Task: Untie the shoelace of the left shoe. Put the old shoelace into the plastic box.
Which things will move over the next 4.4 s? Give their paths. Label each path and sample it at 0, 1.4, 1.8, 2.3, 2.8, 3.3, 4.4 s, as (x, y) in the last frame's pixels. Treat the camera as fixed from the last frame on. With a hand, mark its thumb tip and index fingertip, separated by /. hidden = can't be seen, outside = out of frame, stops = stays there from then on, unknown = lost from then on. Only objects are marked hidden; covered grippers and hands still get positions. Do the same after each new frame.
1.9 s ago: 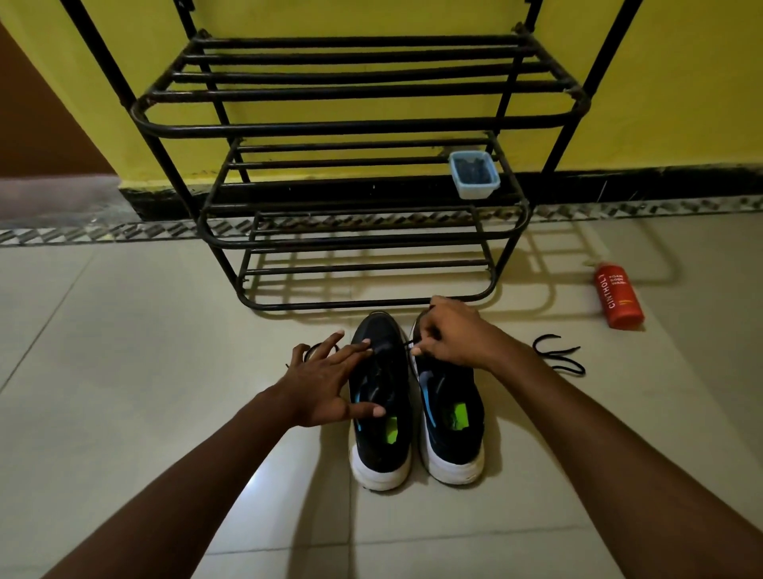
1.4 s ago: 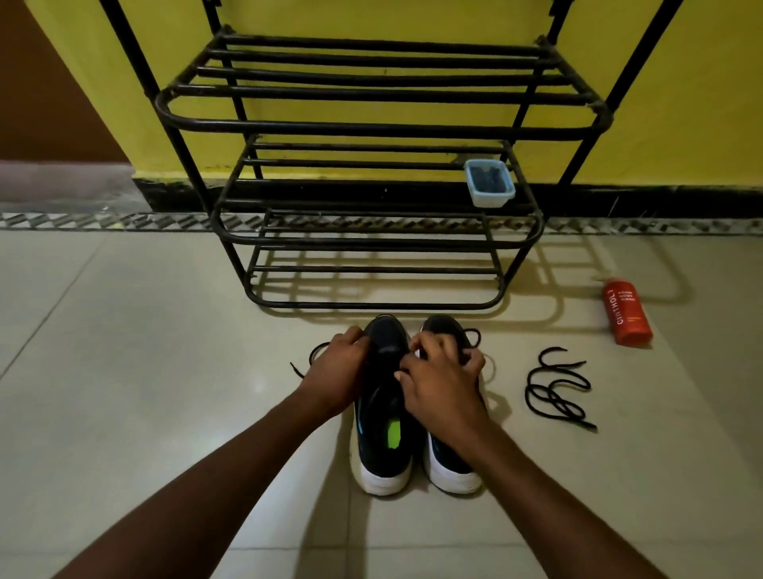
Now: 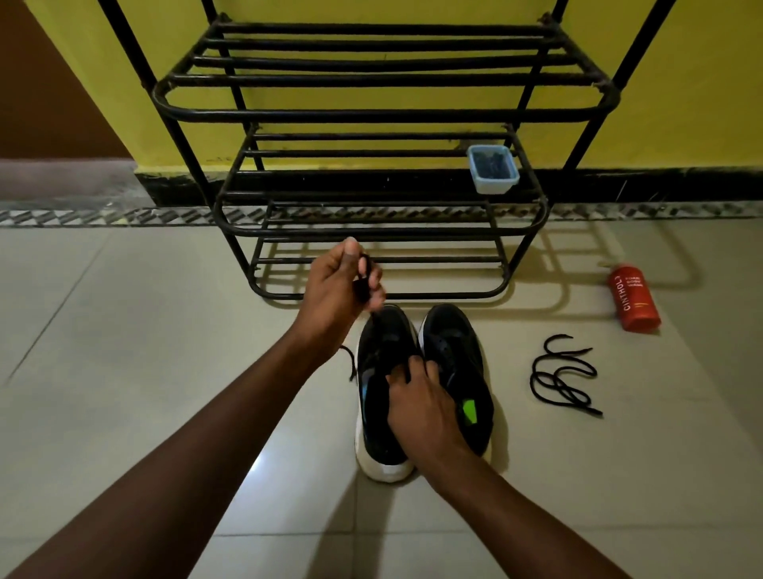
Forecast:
black shoelace: (361, 286) (345, 362) (326, 352) (419, 333) (523, 326) (583, 370) (587, 359)
left hand: (357, 241)/(370, 274) (342, 379)/(344, 358) (340, 381)/(337, 377) (416, 310)/(419, 302) (482, 308)/(499, 294) (556, 355)/(561, 323) (499, 215)/(502, 202)
right hand: (392, 393)/(396, 372) (389, 389)/(399, 367) (391, 385)/(400, 365) (393, 360)/(402, 295) (509, 345)/(511, 336) (611, 362)/(604, 350) (550, 216)/(545, 203)

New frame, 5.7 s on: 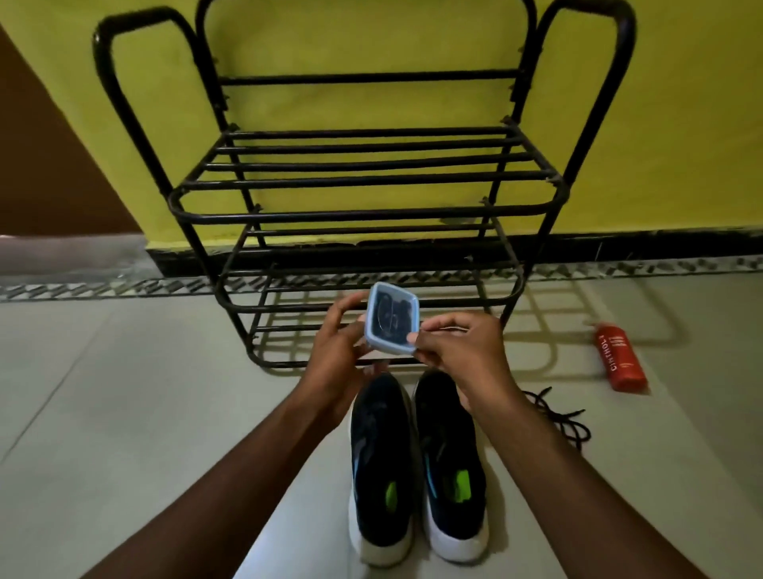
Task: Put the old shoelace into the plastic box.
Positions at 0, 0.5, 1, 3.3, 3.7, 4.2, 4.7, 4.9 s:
bundle of black shoelaces: hidden hidden hidden (255, 436) (286, 452) (284, 408) (312, 413) (312, 413)
small white plastic box: (391, 322) (379, 347) (397, 374) (253, 444) (285, 455) (245, 463) (284, 443) (352, 435)
light blue plastic lid: (392, 318) (385, 343) (403, 372) (273, 510) (291, 508) stops
left hand: (376, 325)/(375, 294) (371, 331)/(392, 316) (394, 338)/(400, 350) (248, 438)/(261, 433) (282, 441)/(297, 441) (237, 457)/(249, 458) (283, 447)/(285, 432) (355, 428)/(361, 430)
right hand: (409, 339)/(421, 334) (394, 339)/(402, 321) (413, 370)/(420, 356) (301, 491)/(287, 478) (286, 458)/(277, 433) (300, 404)/(295, 396) (328, 391)/(325, 383) (372, 401)/(367, 390)

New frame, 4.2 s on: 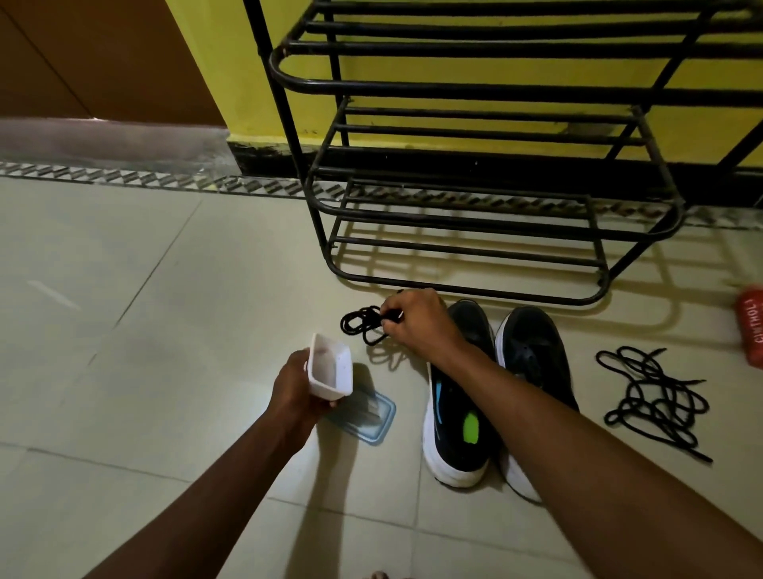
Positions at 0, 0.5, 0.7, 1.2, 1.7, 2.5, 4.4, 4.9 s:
black shoelace: (651, 398) (651, 398) (651, 398) (651, 398) (651, 398) (679, 406) (701, 499) (686, 492)
black shoelace: (658, 404) (658, 404) (658, 404) (658, 404) (658, 404) (667, 405) (679, 489) (670, 487)
bundle of black shoelaces: (367, 322) (391, 333) stops
small white plastic box: (329, 368) (372, 357) (457, 365) (638, 401) (708, 483) (727, 510) stops
left hand: (321, 361)/(334, 364) (369, 360)/(371, 346) (452, 355)/(463, 358) (616, 389)/(596, 362) (674, 506)/(667, 437) (631, 419)/(666, 364) (691, 477)/(691, 475) (649, 474)/(646, 462)
right hand: (384, 321)/(379, 312) (419, 312)/(415, 303) (477, 331)/(470, 318) (636, 391)/(644, 372) (736, 484)/(719, 460) (683, 447)/(699, 380) (734, 518)/(708, 492) (722, 485)/(684, 438)

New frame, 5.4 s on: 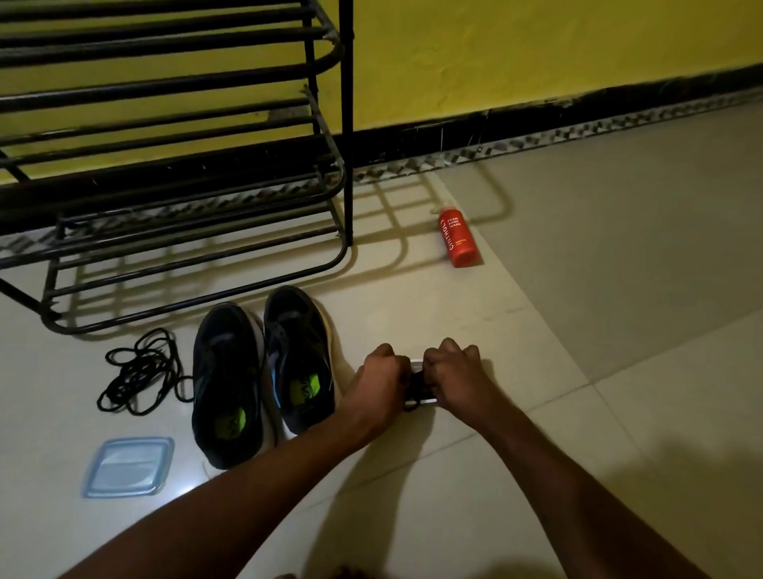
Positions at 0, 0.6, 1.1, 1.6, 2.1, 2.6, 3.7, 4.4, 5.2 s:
black shoelace: (417, 387) (419, 387) (417, 383) (415, 378) (415, 382) (414, 382) (410, 366) stops
black shoelace: (417, 387) (419, 387) (417, 383) (415, 378) (415, 382) (414, 382) (410, 366) stops
left hand: (402, 379)/(409, 380) (405, 383)/(412, 379) (406, 378)/(399, 372) (397, 379)/(401, 358) (403, 375)/(413, 366) (411, 376)/(409, 370) (392, 372)/(409, 355) (395, 364)/(397, 361) (398, 365)/(398, 365)
right hand: (435, 376)/(427, 379) (434, 383)/(419, 382) (419, 396)/(417, 367) (430, 358)/(421, 355) (449, 383)/(429, 383) (438, 385)/(429, 384) (435, 384)/(431, 381) (442, 379)/(435, 375) (448, 375)/(425, 361)

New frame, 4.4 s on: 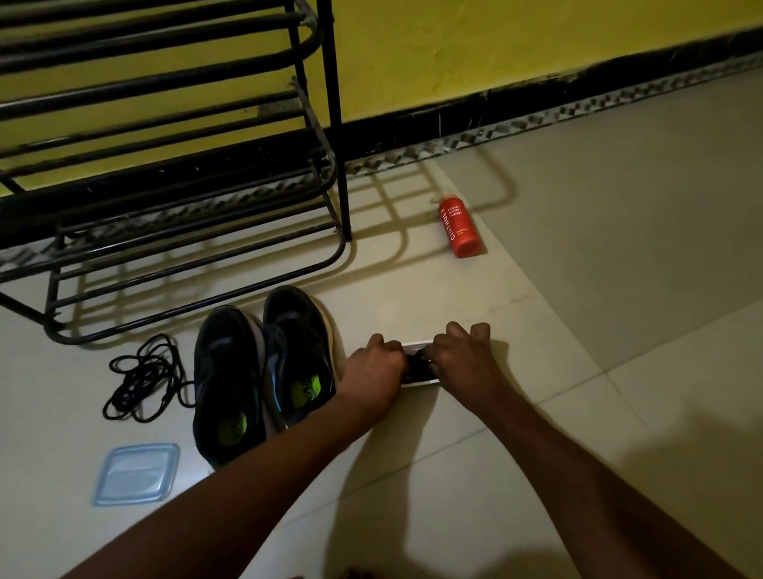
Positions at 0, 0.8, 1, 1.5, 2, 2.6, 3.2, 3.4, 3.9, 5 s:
light blue plastic lid: (136, 474) (136, 474) (136, 474) (136, 474) (136, 474) (136, 474) (150, 459) (141, 442) (242, 339) (416, 352)
left hand: (397, 361)/(399, 358) (401, 363)/(401, 362) (401, 361)/(401, 363) (397, 361)/(405, 353) (386, 349)/(388, 340) (232, 360)/(226, 348) (163, 456)/(128, 449) (174, 441)/(118, 432) (221, 328)/(233, 322) (401, 373)/(386, 329)
right hand: (447, 375)/(439, 371) (452, 370)/(429, 357) (445, 366)/(421, 357) (440, 360)/(427, 363) (424, 344)/(415, 345) (307, 336)/(302, 330) (248, 364)/(237, 357) (242, 375)/(232, 357) (245, 390)/(225, 302) (426, 373)/(412, 319)

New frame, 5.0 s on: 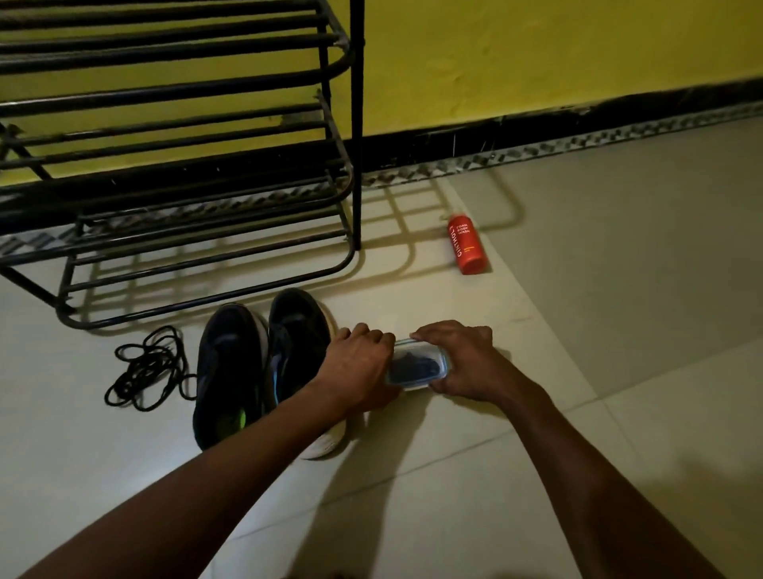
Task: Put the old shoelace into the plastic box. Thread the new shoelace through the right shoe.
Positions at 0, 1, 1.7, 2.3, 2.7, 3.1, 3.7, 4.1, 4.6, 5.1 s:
bundle of black shoelaces: (148, 368) (148, 368) (148, 368) (148, 368) (148, 368) (148, 368) (148, 368) (148, 368) (134, 371) (98, 374)
small white plastic box: (416, 369) (420, 370) (353, 315) (252, 185) (280, 153) (287, 146) stops
light blue plastic lid: (416, 363) (419, 365) (357, 310) (255, 180) (280, 145) (287, 137) stops
left hand: (400, 382)/(389, 338) (393, 387)/(398, 363) (336, 323)/(338, 289) (251, 220)/(231, 166) (276, 184)/(267, 138) (284, 185)/(273, 133) (224, 192)/(216, 174) (155, 356)/(157, 343) (137, 414)/(152, 399) (66, 342)/(64, 319)
right hand: (424, 384)/(414, 330) (438, 391)/(412, 343) (379, 305)/(375, 309) (276, 196)/(286, 189) (299, 154)/(306, 143) (300, 147)/(314, 140) (291, 192)/(294, 181) (202, 307)/(192, 302) (191, 363)/(184, 354) (115, 373)/(105, 321)

